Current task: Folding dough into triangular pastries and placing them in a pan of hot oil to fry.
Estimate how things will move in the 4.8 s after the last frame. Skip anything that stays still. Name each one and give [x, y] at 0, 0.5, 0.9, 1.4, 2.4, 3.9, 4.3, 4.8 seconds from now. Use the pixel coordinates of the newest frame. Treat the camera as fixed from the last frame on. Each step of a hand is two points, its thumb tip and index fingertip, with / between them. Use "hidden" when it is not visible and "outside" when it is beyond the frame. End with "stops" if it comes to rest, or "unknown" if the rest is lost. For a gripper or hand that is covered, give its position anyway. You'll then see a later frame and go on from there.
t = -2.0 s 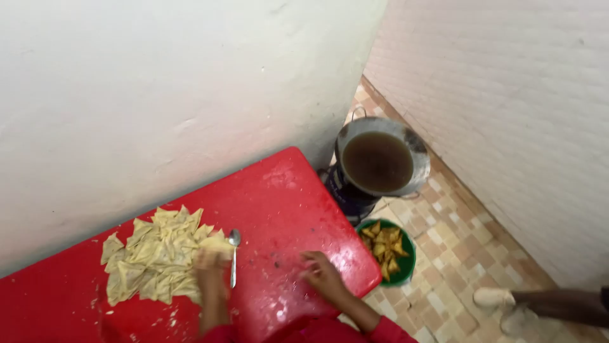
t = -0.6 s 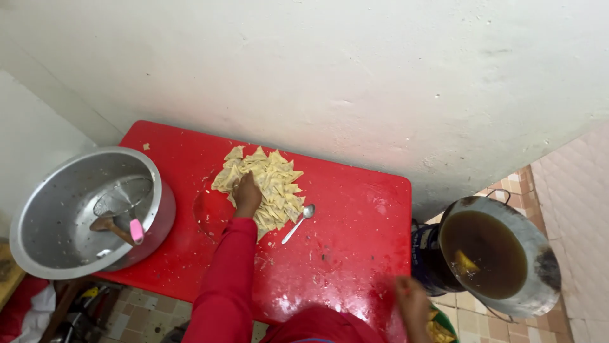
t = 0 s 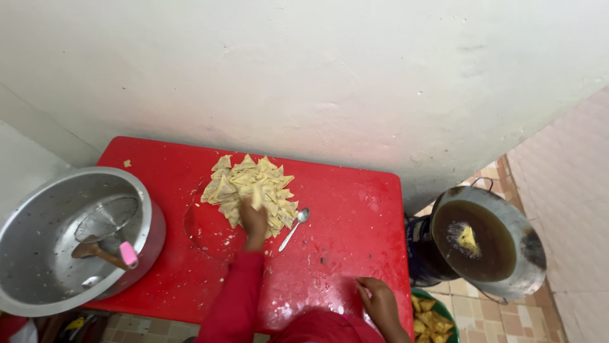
triangular dough pastry: [256, 197] [380, 254] [462, 247] [506, 220] stops
triangular dough pastry: hidden hidden hidden hidden [245, 223] [476, 214] stops
triangular dough pastry: hidden hidden hidden hidden hidden hidden [258, 227] [333, 265]
left hand: [261, 207]/[252, 198] [345, 267]/[344, 261] [297, 262]/[297, 262] [255, 236]/[251, 233] [238, 223]/[239, 224] [249, 229]/[245, 227] [253, 229]/[256, 234] [319, 264]/[319, 262]
right hand: [356, 285]/[356, 279] [356, 271]/[356, 268] [459, 256]/[458, 259] [403, 276]/[402, 273] [380, 286]/[377, 280] [411, 276]/[406, 273] [375, 290]/[374, 287] [338, 276]/[336, 272]

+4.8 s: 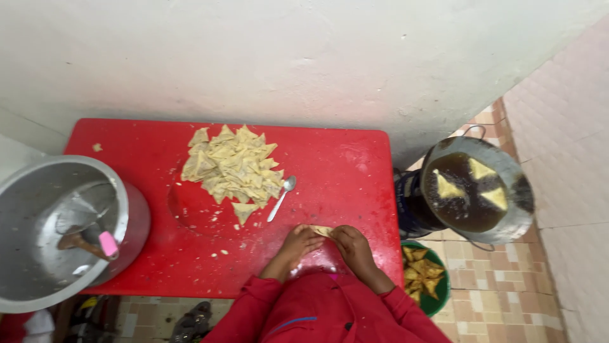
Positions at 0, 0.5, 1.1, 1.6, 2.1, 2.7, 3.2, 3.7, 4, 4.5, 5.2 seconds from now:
triangular dough pastry: [322, 231] [459, 213] [465, 214] stops
triangular dough pastry: [244, 212] [246, 210] [321, 219] [348, 224] [388, 204] [451, 173] stops
triangular dough pastry: hidden hidden hidden hidden hidden hidden [292, 202] [406, 202] [424, 201] [456, 200] [456, 200]
left hand: [312, 228]/[312, 226] [242, 211]/[224, 212] [281, 212]/[276, 210] [307, 226]/[310, 221] [244, 212]/[244, 214] [240, 152]/[244, 146] [293, 190]/[300, 176] [279, 221]/[276, 216] [269, 226]/[271, 229] [248, 174]/[244, 162] [258, 186]/[262, 186]
right hand: [330, 238]/[329, 234] [456, 217]/[461, 220] [327, 242]/[324, 230] [354, 223]/[356, 220] [452, 217]/[448, 221] [367, 251]/[366, 246] [324, 231]/[324, 209] [416, 210]/[406, 201] [455, 226]/[454, 227] [370, 258]/[362, 251] [351, 237]/[350, 232]

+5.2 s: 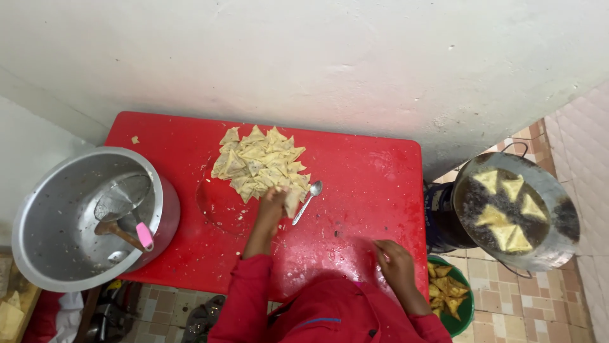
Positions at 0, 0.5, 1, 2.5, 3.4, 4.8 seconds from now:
triangular dough pastry: [293, 198] [339, 243] [319, 262] [326, 253] [347, 230] [347, 230]
left hand: [285, 190]/[289, 190] [335, 229]/[337, 228] [314, 257]/[318, 251] [322, 254]/[323, 242] [246, 159]/[244, 154] [315, 246]/[315, 245]
right hand: [374, 249]/[373, 243] [351, 243]/[349, 237] [334, 260]/[329, 256] [338, 259]/[337, 254] [361, 260]/[362, 255] [367, 243]/[362, 238]

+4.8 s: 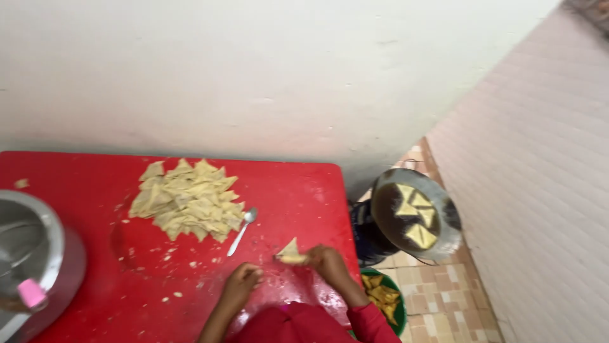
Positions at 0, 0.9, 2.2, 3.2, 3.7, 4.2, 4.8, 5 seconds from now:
triangular dough pastry: [289, 248] [289, 248] [289, 248] [289, 248] [289, 248] [289, 248] [268, 264] [212, 292]
triangular dough pastry: [293, 258] [385, 224] [385, 224] [385, 224] hidden hidden hidden hidden
triangular dough pastry: hidden hidden [243, 282] [390, 235] hidden hidden hidden hidden
beige rectangular tray of paste: hidden hidden hidden outside outside [152, 296] [196, 288] [189, 287]
left hand: [261, 271]/[261, 271] [175, 237]/[171, 249] [246, 267]/[249, 265] [238, 277]/[239, 279] [147, 310]/[153, 301] outside [186, 324]/[155, 325] [171, 311]/[174, 299]
right hand: [311, 261]/[305, 257] [328, 262]/[328, 260] [255, 277]/[249, 272] [345, 243]/[344, 246] [305, 251]/[303, 248] [298, 260]/[300, 249] [275, 259]/[278, 254] [228, 280]/[229, 272]

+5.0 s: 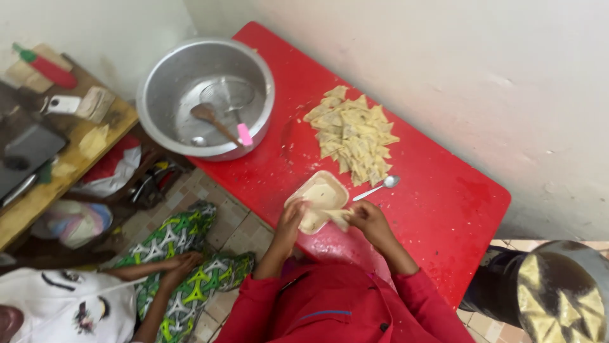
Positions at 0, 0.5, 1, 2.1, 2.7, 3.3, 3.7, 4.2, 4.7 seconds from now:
triangular dough pastry: [338, 218] [283, 221] [280, 222] [388, 222] [387, 226] [405, 231] [487, 262] hidden hidden
left hand: [300, 208]/[303, 200] [282, 229]/[277, 213] [281, 223]/[278, 212] [381, 223]/[386, 210] [378, 225]/[383, 214] [392, 235]/[394, 231] [382, 234]/[385, 231] [340, 197]/[340, 194] [339, 121]/[338, 120]
right hand: [347, 217]/[351, 212] [320, 215]/[312, 210] [308, 213]/[300, 210] [412, 241]/[393, 221] [413, 244]/[390, 228] [411, 246]/[412, 246] [488, 271]/[482, 271] [535, 307]/[536, 300] [430, 283]/[430, 276]

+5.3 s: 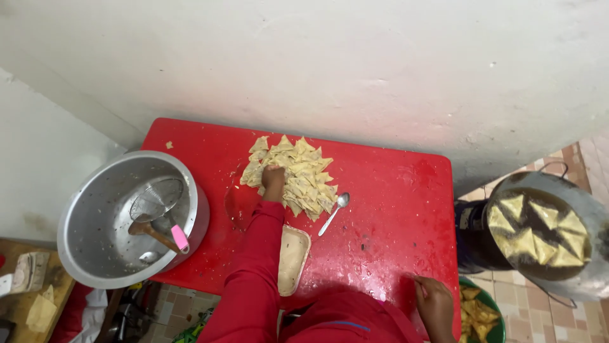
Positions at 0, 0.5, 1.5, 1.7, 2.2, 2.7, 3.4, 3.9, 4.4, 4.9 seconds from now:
triangular dough pastry: [274, 168] [255, 274] [255, 278] [261, 277] [275, 261] [264, 265] [269, 266] [295, 258] [353, 259] [514, 238]
left hand: [282, 168]/[279, 168] [251, 273]/[249, 276] [253, 282]/[250, 277] [257, 280]/[255, 274] [274, 264]/[273, 255] [259, 272]/[256, 270] [274, 268]/[271, 260] [291, 258]/[290, 250] [341, 258]/[340, 255] [328, 252]/[332, 246]
right hand: [417, 284]/[413, 276] [304, 255]/[301, 244] [289, 261]/[290, 256] [287, 268]/[272, 269] [301, 265]/[278, 267] [294, 256]/[287, 255] [288, 273]/[271, 276] [325, 258]/[304, 262] [375, 265]/[374, 262] [526, 247]/[525, 251]

